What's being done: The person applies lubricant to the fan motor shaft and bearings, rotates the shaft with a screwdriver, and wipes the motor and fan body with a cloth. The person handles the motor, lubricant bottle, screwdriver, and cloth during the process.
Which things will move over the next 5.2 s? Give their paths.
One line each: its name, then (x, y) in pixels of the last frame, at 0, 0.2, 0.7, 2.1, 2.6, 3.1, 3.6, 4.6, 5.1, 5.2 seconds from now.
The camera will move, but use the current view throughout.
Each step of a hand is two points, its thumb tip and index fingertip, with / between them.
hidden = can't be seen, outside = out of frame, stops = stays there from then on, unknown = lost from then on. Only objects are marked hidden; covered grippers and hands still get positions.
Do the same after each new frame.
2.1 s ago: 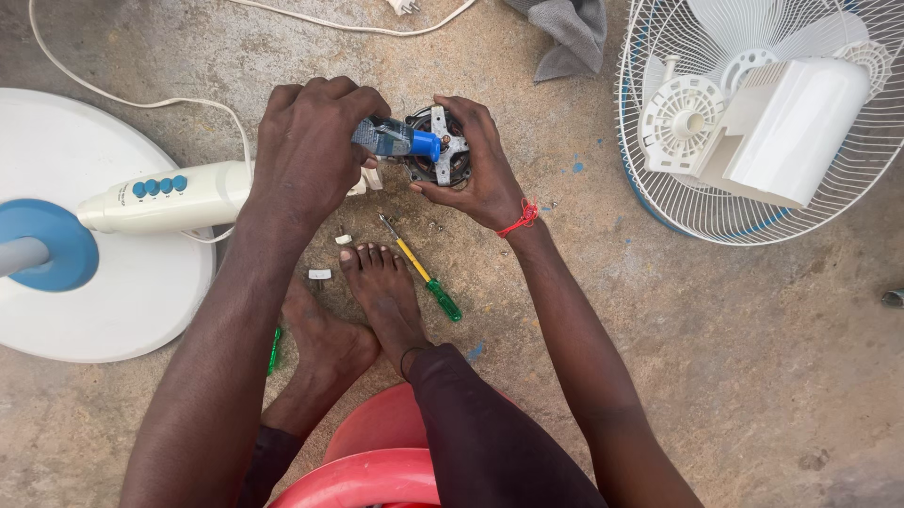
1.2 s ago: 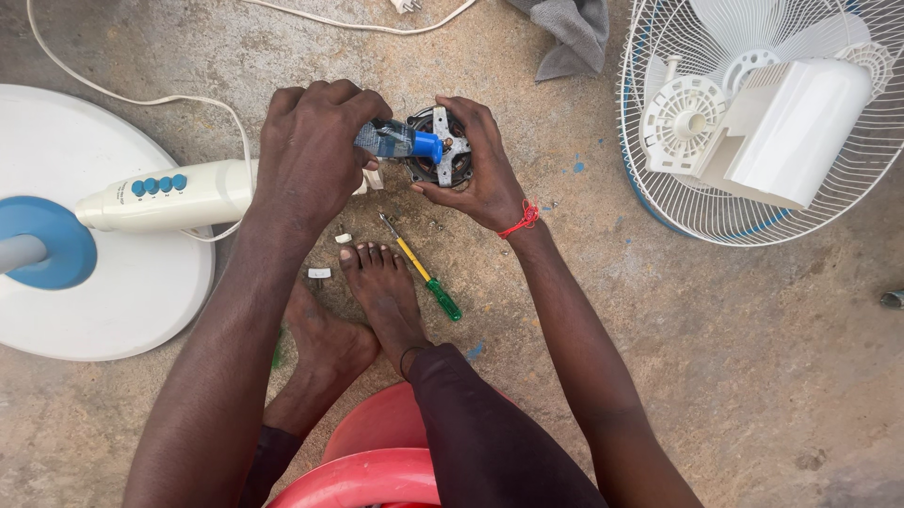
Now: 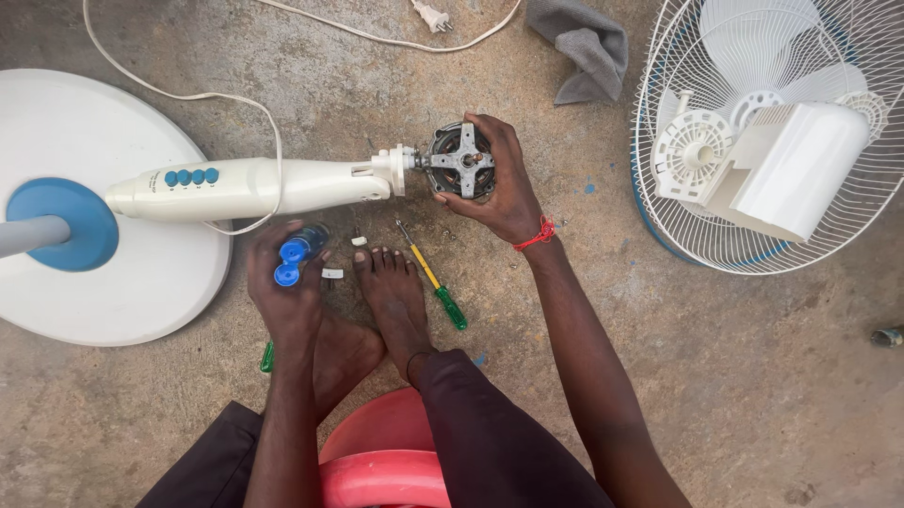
fan motor with attached white control column: (299, 185) (299, 186) (305, 186) (318, 181) (324, 185) (322, 187) stops
left hand: (331, 253)/(300, 224) (317, 253)/(285, 224) (362, 243)/(333, 203) (461, 161)/(441, 154) (462, 171)/(540, 126) (470, 175)/(444, 163) (470, 163)/(512, 94) (456, 172)/(470, 127) (458, 176)/(473, 133) (465, 173)/(467, 142)

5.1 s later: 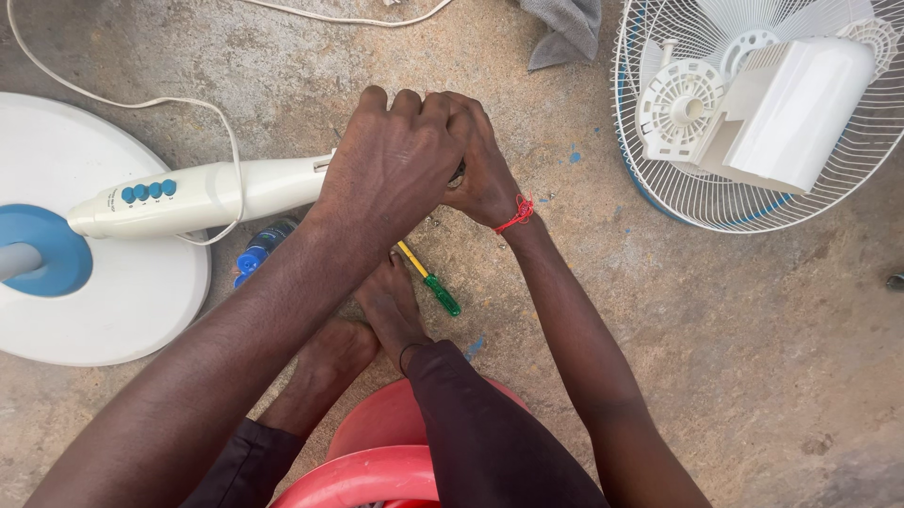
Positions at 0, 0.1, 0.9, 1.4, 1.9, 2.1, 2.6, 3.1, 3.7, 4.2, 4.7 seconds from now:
fan motor with attached white control column: (277, 185) (277, 186) (281, 184) (282, 184) (269, 189) (280, 185) (281, 181) (230, 195) (207, 174) (210, 173) (216, 173)
left hand: (423, 161)/(432, 114) (430, 157)/(428, 124) (447, 156)/(410, 135) (455, 147)/(406, 157) (489, 157)/(448, 57) (549, 106)/outside (504, 131)/outside (397, 193)/(371, 127) (397, 182)/(383, 126) stops
right hand: (410, 199)/(432, 99) (410, 199)/(429, 100) (416, 202)/(425, 128) (411, 201)/(432, 92) (415, 197)/(427, 124) (417, 195)/(428, 119) (411, 194)/(434, 94) (398, 196)/(408, 98) (464, 158)/(445, 130) (449, 138)/(446, 126) (438, 126)/(486, 152)

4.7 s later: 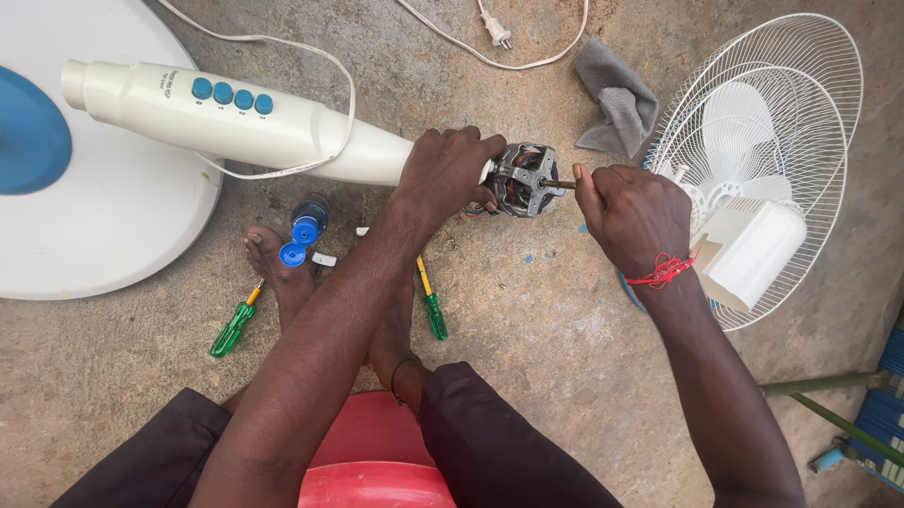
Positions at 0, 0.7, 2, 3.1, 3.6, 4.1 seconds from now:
right hand: (576, 174)/(604, 208) (583, 194)/(582, 181) (574, 186)/(600, 187) (570, 193)/(592, 195) (560, 199)/(589, 191) (563, 189)/(592, 182)

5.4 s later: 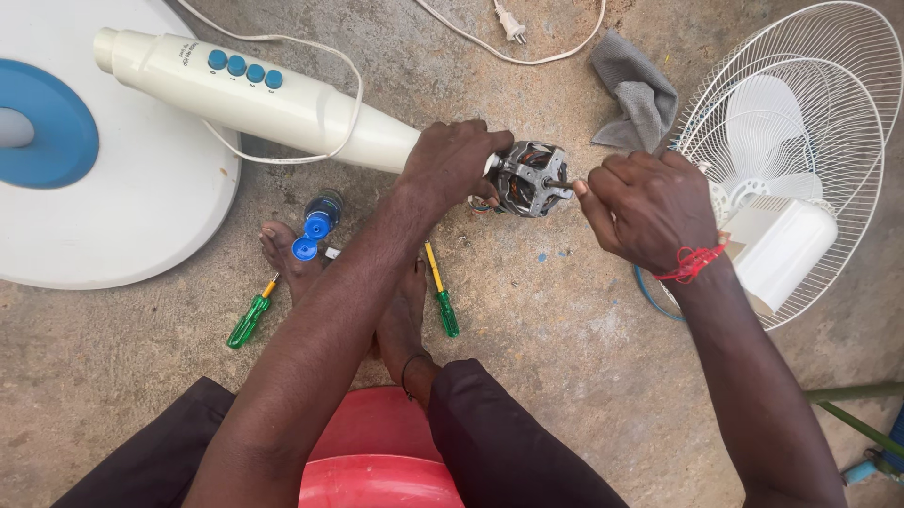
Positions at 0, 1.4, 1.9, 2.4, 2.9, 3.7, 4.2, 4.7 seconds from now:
left hand: (494, 205)/(505, 155) (497, 204)/(505, 150) (492, 201)/(501, 149) (493, 211)/(486, 142) stops
right hand: (580, 191)/(611, 204) (581, 182)/(609, 182) (573, 181)/(599, 173) (565, 190)/(609, 188) (584, 183)/(603, 180) (575, 186)/(601, 184) (572, 184)/(607, 189) (581, 173)/(606, 183)

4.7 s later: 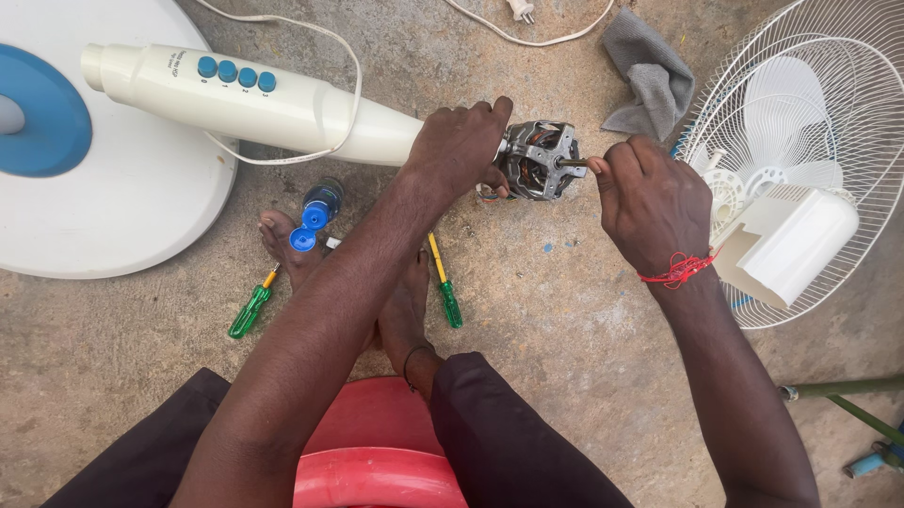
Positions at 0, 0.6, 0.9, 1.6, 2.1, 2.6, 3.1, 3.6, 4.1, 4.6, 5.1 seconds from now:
fan motor with attached white control column: (331, 121) (335, 127) (351, 125) (301, 178) (290, 109) (286, 108) (314, 132) (367, 93) (352, 90) (351, 93) (341, 91)
left hand: (502, 195)/(491, 124) (510, 191)/(497, 117) (510, 181)/(501, 110) (524, 129)/(469, 87) (466, 184)/(450, 140) (450, 189)/(441, 153) (462, 174)/(486, 100) (478, 114)/(511, 86) (461, 127)/(498, 106) (453, 161)/(481, 99) (445, 160)/(465, 116)
right hand: (591, 162)/(617, 173) (600, 136)/(607, 140) (600, 105)/(600, 109) (585, 107)/(542, 116) (550, 120)/(513, 124) (556, 135)/(518, 130) (578, 154)/(540, 159) (552, 178)/(583, 136) (526, 190)/(556, 146) stops

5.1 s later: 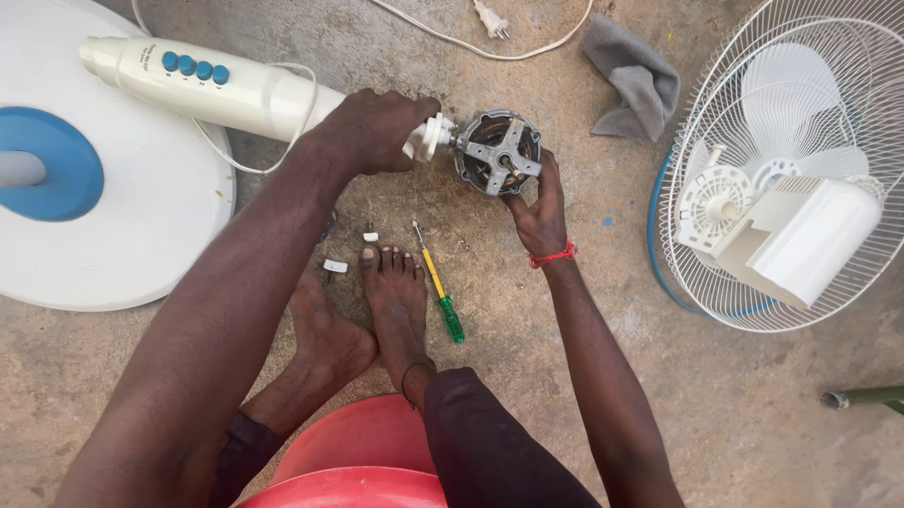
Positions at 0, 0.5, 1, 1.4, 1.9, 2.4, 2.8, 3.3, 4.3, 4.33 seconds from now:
lubricant bottle with blue flip cap: (329, 224) (329, 224) (329, 224) (329, 224) (313, 232) (393, 202) (434, 207) (393, 132) (432, 213) (433, 213)
fan motor with attached white control column: (299, 109) (306, 113) (327, 126) (314, 117) (313, 120) (314, 120) (318, 119) (301, 94) (308, 127) (308, 128)
left hand: (410, 167)/(425, 123) (410, 173)/(424, 127) (356, 154)/(354, 105) (249, 254)/(257, 206) (345, 254)/(310, 207) (400, 237)/(373, 202) (443, 239)/(407, 226) (370, 179)/(364, 116) (435, 243)/(397, 223) (435, 243)/(397, 223)
right hand: (492, 191)/(516, 144) (493, 194)/(517, 148) (494, 195)/(518, 148) (495, 197)/(536, 121) (482, 200)/(516, 127) (483, 199)/(514, 136) (478, 199)/(513, 142) (471, 205)/(510, 146) stops

